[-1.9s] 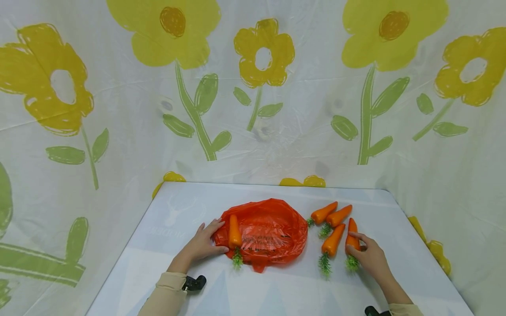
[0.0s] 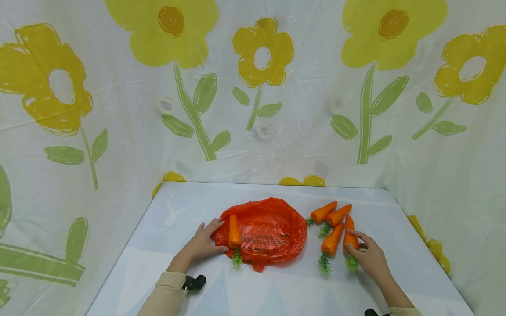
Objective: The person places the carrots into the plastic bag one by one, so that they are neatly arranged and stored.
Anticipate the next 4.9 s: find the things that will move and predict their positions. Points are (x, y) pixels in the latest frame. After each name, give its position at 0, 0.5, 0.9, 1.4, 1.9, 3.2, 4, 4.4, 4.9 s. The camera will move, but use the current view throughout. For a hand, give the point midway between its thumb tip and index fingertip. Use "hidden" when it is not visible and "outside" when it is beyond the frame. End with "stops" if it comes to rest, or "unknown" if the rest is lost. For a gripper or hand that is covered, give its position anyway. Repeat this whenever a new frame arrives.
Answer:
orange toy carrot with green leaves: (350, 233) (348, 234) (345, 233) (342, 232) (339, 232) (328, 230) (321, 229) (316, 227) (312, 226)
right hand: (345, 239) (343, 239) (341, 239) (337, 238) (334, 238) (324, 237) (318, 238) (313, 237) (310, 237)

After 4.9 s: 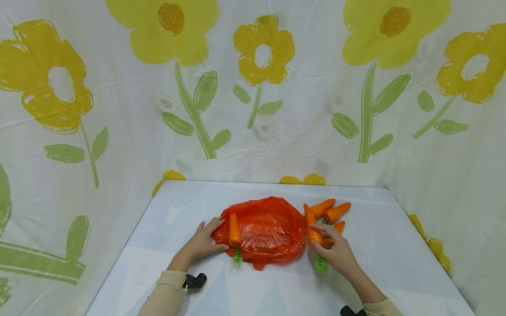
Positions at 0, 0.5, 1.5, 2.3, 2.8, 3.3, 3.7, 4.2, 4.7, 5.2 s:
orange toy carrot with green leaves: (312, 225) (307, 223) (300, 223) (292, 225) (287, 226) (279, 228) (274, 229) (269, 229) (266, 229) (262, 229)
right hand: (310, 235) (305, 234) (296, 234) (289, 237) (285, 237) (276, 237) (270, 238) (266, 238) (263, 238) (258, 237)

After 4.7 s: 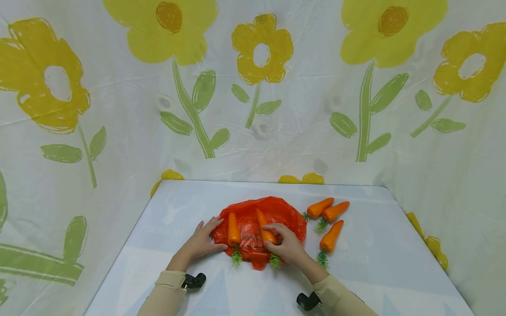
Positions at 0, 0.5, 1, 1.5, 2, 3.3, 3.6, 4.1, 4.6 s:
orange toy carrot with green leaves: (265, 228) (261, 228) (257, 227) (253, 228) (250, 229) (245, 229) stops
right hand: (262, 237) (257, 236) (253, 235) (248, 235) (245, 234) (240, 235) stops

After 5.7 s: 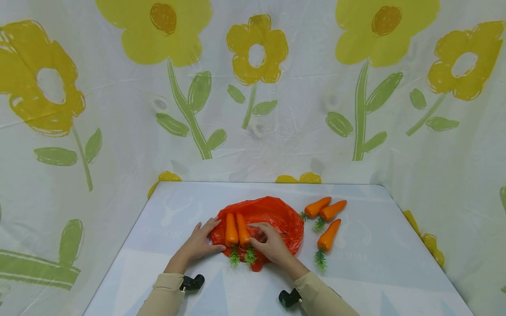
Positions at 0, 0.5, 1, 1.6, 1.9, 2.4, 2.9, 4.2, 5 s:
right hand: (246, 234) (252, 233) (257, 233) (263, 233) (266, 232) (270, 233) (275, 231) (290, 229) (298, 229)

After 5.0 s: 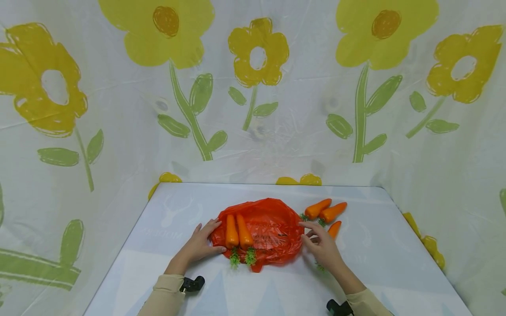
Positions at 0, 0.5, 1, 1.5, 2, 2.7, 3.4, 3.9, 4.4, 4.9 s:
right hand: (299, 231) (304, 231) (310, 230) (316, 230) (322, 231) (329, 234) (332, 236) (327, 237) (321, 238) (328, 240)

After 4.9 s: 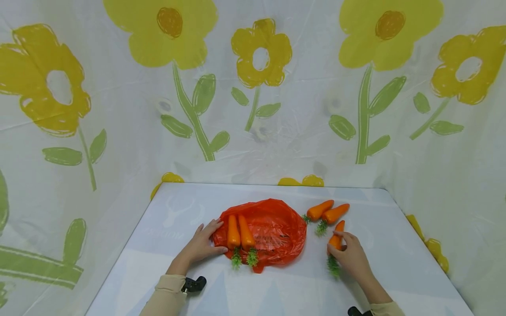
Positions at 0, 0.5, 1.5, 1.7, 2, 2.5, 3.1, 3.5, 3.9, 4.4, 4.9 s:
orange toy carrot with green leaves: (337, 239) (340, 239) (341, 237) (340, 237) (339, 237) (336, 236) (332, 236) (329, 236) (326, 235) (323, 235) (317, 234)
right hand: (330, 241) (333, 242) (335, 241) (334, 240) (334, 241) (331, 240) (326, 240) (323, 240) (320, 239) (317, 239) (311, 237)

